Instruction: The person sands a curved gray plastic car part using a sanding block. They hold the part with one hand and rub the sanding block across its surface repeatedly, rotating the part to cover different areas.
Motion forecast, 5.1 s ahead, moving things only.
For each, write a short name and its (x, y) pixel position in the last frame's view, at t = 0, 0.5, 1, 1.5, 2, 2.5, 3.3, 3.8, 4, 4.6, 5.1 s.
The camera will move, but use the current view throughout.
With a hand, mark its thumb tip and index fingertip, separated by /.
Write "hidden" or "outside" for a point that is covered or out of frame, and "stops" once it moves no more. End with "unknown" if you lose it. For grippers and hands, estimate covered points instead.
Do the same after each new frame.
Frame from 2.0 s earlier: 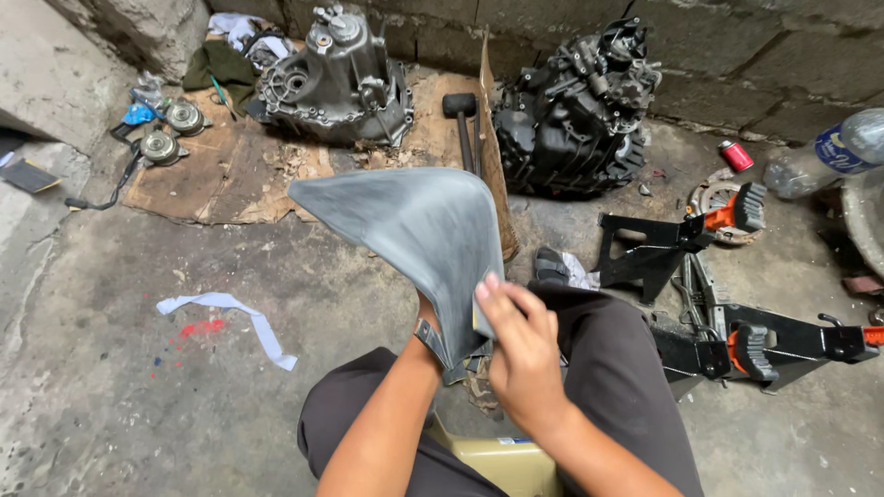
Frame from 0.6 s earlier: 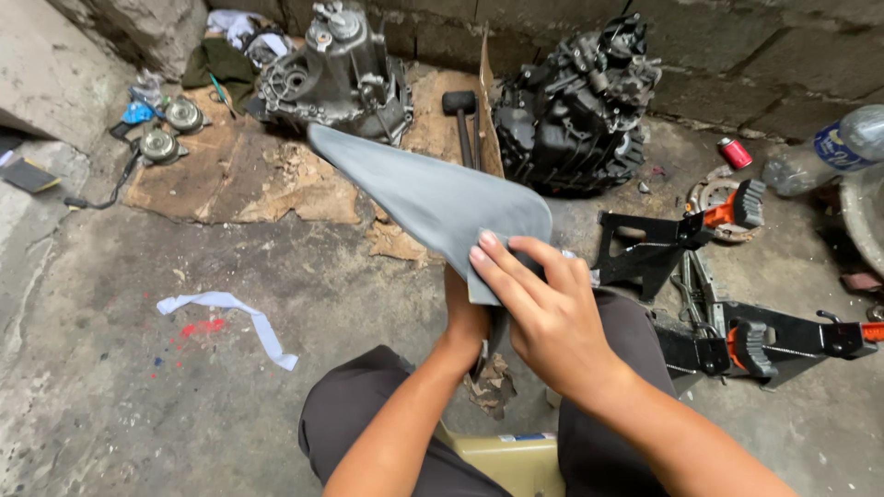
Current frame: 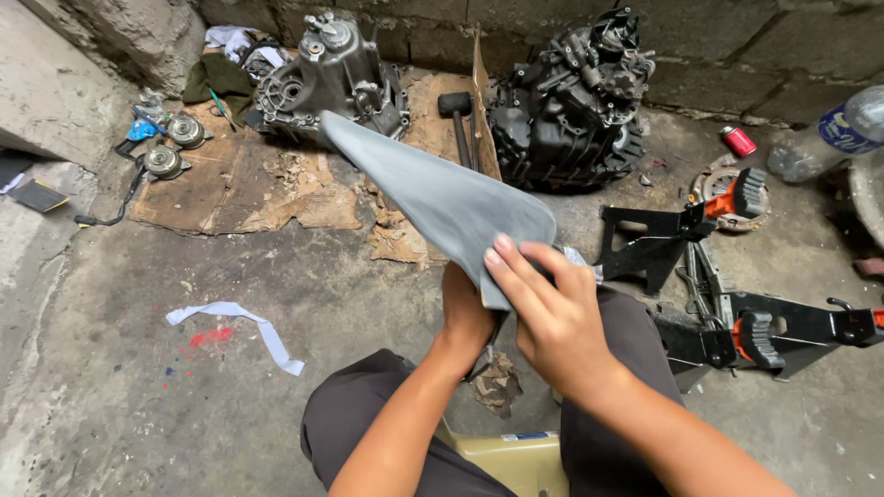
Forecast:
curved gray plastic car part: (453, 207) (456, 204) (469, 198) (516, 259) (471, 215) (547, 291) (497, 279) (456, 253) (488, 270) (479, 265) (428, 234)
gray sandpaper sanding block: (497, 287) (497, 295) (497, 265) (488, 194) (519, 274) (511, 197) (513, 231) (532, 294) (482, 233) (440, 186) (468, 238)
left hand: (509, 257)/(502, 242) (506, 262)/(502, 255) (505, 249)/(507, 240) (536, 290)/(536, 287) (514, 271)/(514, 258) (614, 333)/(606, 270) (564, 324)/(571, 283) (525, 264)/(517, 228) (540, 264)/(528, 231) (522, 233)/(503, 200) (459, 211)/(492, 188)
right hand: (523, 299)/(490, 255) (528, 296)/(485, 256) (530, 282)/(494, 238) (530, 215)/(483, 172) (554, 285)/(511, 238) (567, 217)/(505, 168) (564, 248)/(507, 196) (572, 305)/(522, 260) (529, 255)/(478, 211) (490, 229)/(452, 179) (503, 280)/(472, 235)

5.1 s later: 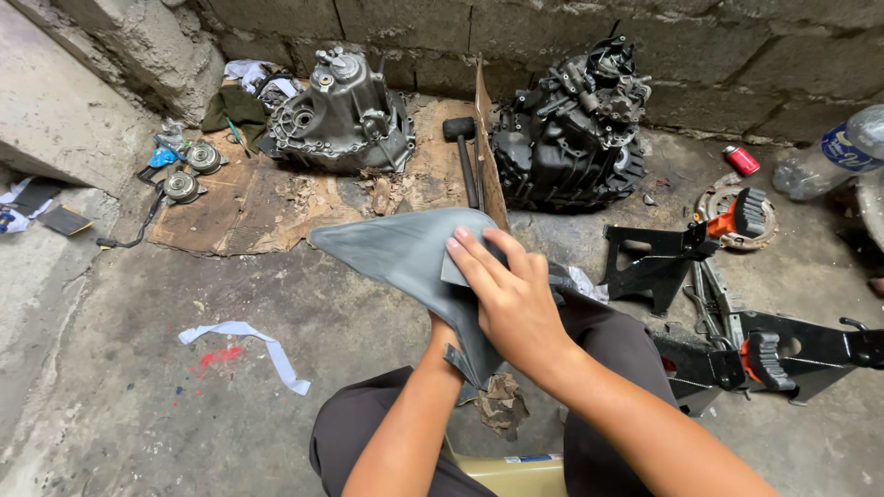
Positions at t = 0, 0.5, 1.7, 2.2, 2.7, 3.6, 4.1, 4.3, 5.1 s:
gray sandpaper sanding block: (457, 264) (447, 242) (449, 292) (437, 312) (444, 307) (447, 302) (493, 312) (522, 334) (498, 313)
left hand: (450, 239)/(482, 216) (487, 249)/(472, 225) unknown
right hand: (491, 303)/(460, 262) (479, 262)/(444, 223) (462, 325)/(454, 277) (450, 349)/(439, 301) (454, 335)/(447, 288) (471, 333)/(449, 286) (501, 344)/(494, 300) (517, 352)/(520, 311) (515, 333)/(490, 289)

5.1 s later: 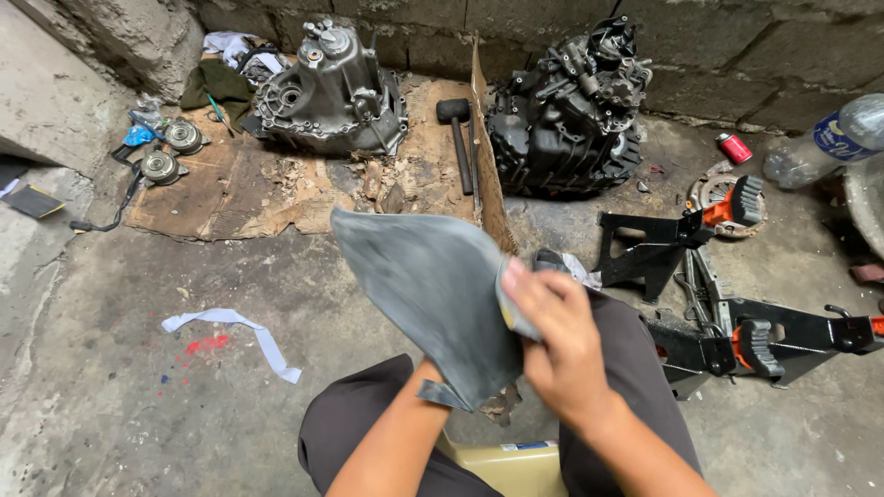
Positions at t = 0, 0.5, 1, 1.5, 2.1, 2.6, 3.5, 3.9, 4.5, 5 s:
curved gray plastic car part: hidden hidden hidden hidden hidden hidden (472, 273) (500, 244) (468, 233) (462, 235)
gray sandpaper sanding block: (514, 305) (508, 315) (504, 321) (496, 330) (502, 285) (508, 275) (544, 287) (581, 252) (550, 235) (582, 237)
right hand: (530, 326)/(507, 280) (530, 330)/(500, 281) (525, 335)/(492, 285) (517, 340)/(483, 291) (521, 310)/(494, 266) (530, 304)/(508, 258) (497, 305)/(532, 242) (521, 271)/(579, 215) (544, 243)/(564, 195) (605, 214)/(554, 208)

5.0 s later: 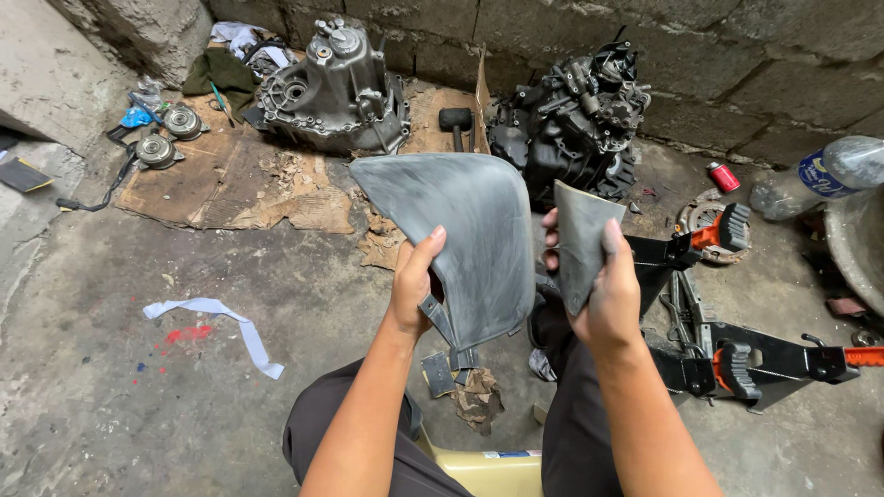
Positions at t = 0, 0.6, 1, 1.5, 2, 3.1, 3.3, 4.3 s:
curved gray plastic car part: (467, 235) (461, 239) (441, 236) (443, 243) (437, 226) (420, 207) (397, 200) (413, 151)
gray sandpaper sanding block: (584, 244) (535, 224) (500, 283) (502, 298) (523, 254) (490, 210) (465, 198) (440, 126)
left hand: (435, 233)/(458, 223) (421, 229)/(451, 218) (394, 225)/(440, 211) (396, 225)/(446, 215) (380, 207)/(419, 197) (421, 233)/(424, 199) (398, 218)/(406, 188) (388, 141)/(406, 135)
right hand: (609, 223)/(559, 214) (555, 204)/(544, 200) (520, 241)/(503, 249) (518, 251)/(507, 266) (524, 241)/(506, 236) (484, 218)/(497, 202) (445, 222)/(478, 194) (447, 148)/(441, 108)

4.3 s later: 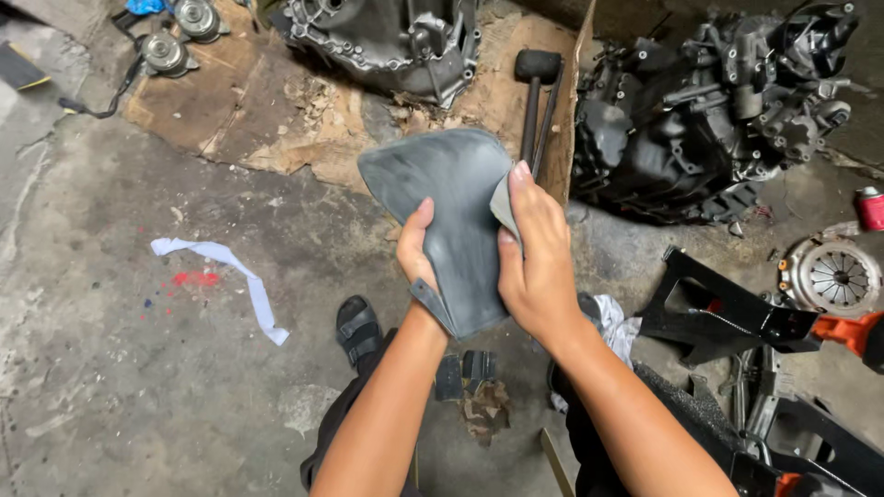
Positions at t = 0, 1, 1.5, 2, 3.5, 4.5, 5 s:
curved gray plastic car part: (456, 214) (439, 218) (453, 215) (453, 205) (461, 185) (487, 197) (498, 187)
gray sandpaper sanding block: (506, 204) (483, 201) (512, 190) (512, 185) (560, 175) (574, 181) (597, 170)
left hand: (420, 198)/(452, 180) (385, 189)/(438, 173) (414, 192)/(462, 185) (416, 183)/(461, 174) (406, 161)/(459, 155) (437, 172)/(489, 165) (444, 161)/(501, 160)
right hand: (509, 239)/(514, 179) (492, 229)/(476, 181) (512, 219)/(508, 164) (504, 220)/(517, 156) (548, 201)/(579, 155) (583, 213)/(579, 170) (579, 200)/(588, 154)

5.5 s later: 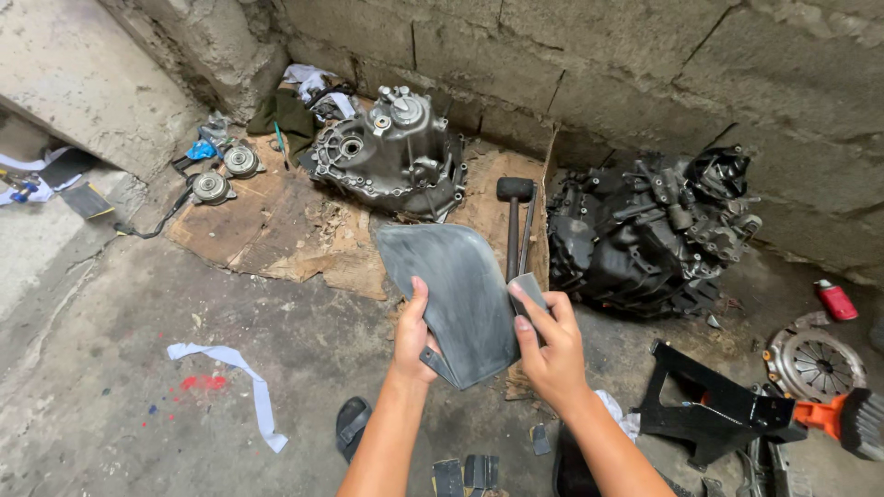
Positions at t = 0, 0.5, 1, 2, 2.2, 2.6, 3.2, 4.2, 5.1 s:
curved gray plastic car part: (459, 295) (473, 302) (478, 300) (467, 309) (506, 354) (480, 305) (527, 372) (521, 344) (541, 363)
gray sandpaper sanding block: (528, 298) (539, 288) (527, 296) (518, 307) (540, 286) (520, 309) (581, 268) (561, 308) (577, 275)
left hand: (416, 279)/(457, 273) (450, 298)/(468, 293) (477, 326)/(475, 299) (446, 293)/(457, 278) (486, 330)/(496, 309) (465, 295)/(470, 281) (519, 353)/(523, 327) (501, 330)/(505, 308) (535, 352)/(536, 327)
right hand: (520, 318)/(518, 287) (526, 308)/(526, 276) (523, 315)/(508, 287) (517, 331)/(501, 301) (535, 309)/(525, 279) (515, 332)/(502, 302) (573, 285)/(568, 257) (553, 330)/(547, 299) (572, 292)/(565, 264)

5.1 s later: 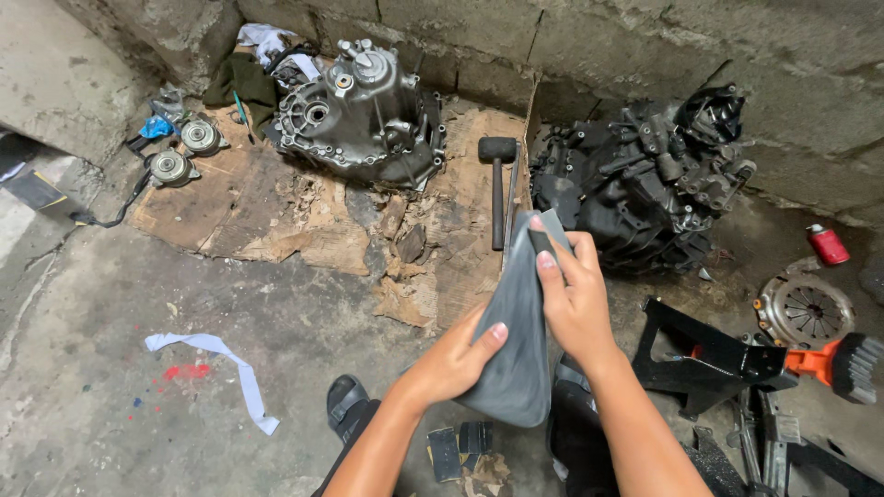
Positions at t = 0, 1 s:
curved gray plastic car part: (514, 338) (438, 290)
gray sandpaper sanding block: (548, 237) (487, 295)
left hand: (505, 327)/(508, 298) (419, 282)/(425, 259)
right hand: (543, 257)/(535, 226) (483, 316)/(472, 283)

